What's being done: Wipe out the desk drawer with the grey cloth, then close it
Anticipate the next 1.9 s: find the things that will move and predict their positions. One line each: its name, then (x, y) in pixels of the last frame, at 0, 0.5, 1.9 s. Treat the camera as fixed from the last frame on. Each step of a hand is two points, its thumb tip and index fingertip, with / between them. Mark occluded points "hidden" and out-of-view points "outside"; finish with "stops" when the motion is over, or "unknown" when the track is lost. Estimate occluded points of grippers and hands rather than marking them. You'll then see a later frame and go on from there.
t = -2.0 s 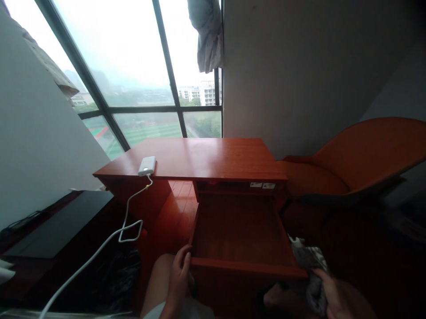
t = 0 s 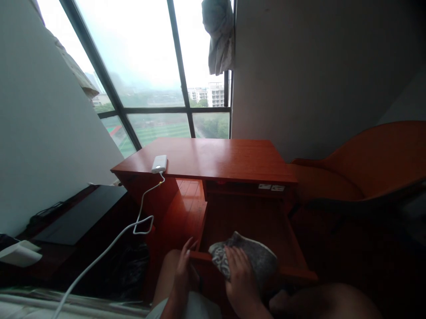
grey cloth: (245, 257) (222, 255) (277, 251)
red-brown wooden desk drawer: (252, 237) (252, 237) (248, 219)
left hand: (189, 249)/(194, 240) (191, 248)/(196, 244) (203, 227)/(202, 226)
right hand: (232, 276)/(224, 248) (208, 275)/(200, 257) (283, 247)/(280, 246)

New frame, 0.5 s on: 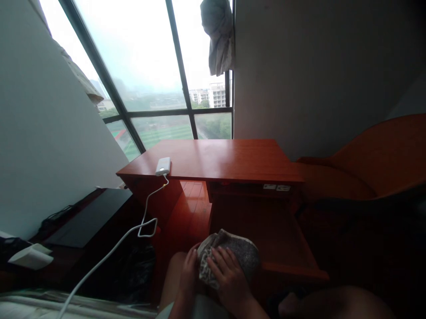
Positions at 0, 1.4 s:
grey cloth: (228, 257) (285, 253)
red-brown wooden desk drawer: (260, 237) (253, 220)
left hand: (196, 250)/(201, 246) (207, 229)/(207, 227)
right hand: (214, 278)/(206, 259) (290, 249)/(287, 248)

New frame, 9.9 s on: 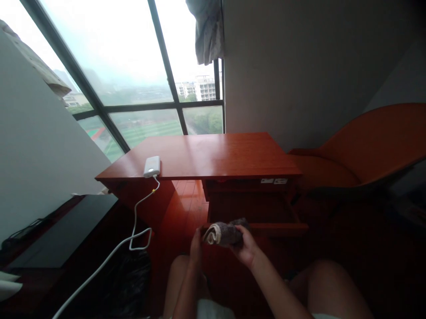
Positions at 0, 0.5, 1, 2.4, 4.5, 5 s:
grey cloth: hidden (293, 238) (268, 231) (282, 243) (287, 229) (278, 255)
red-brown wooden desk drawer: (252, 214) (252, 214) (250, 214) (251, 214) (249, 213) (250, 203)
left hand: (198, 227)/(205, 226) (197, 227)/(203, 225) (197, 228)/(204, 225) (197, 228)/(203, 226) (208, 229)/(204, 225) (211, 208)/(210, 205)

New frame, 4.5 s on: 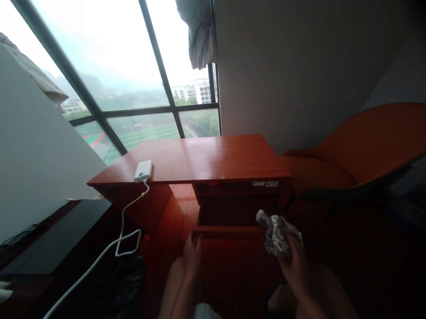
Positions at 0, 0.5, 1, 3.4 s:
grey cloth: (278, 234) (269, 261) (270, 258) (254, 264)
red-brown wooden desk drawer: (240, 217) (242, 207) (239, 195) (239, 195)
left hand: (199, 234)/(196, 230) (203, 213)/(202, 210) (219, 225)/(215, 215) (254, 258)/(261, 254)
right hand: (278, 250)/(282, 235) (278, 255)/(276, 255) (287, 259)/(281, 257) (254, 261)/(248, 248)

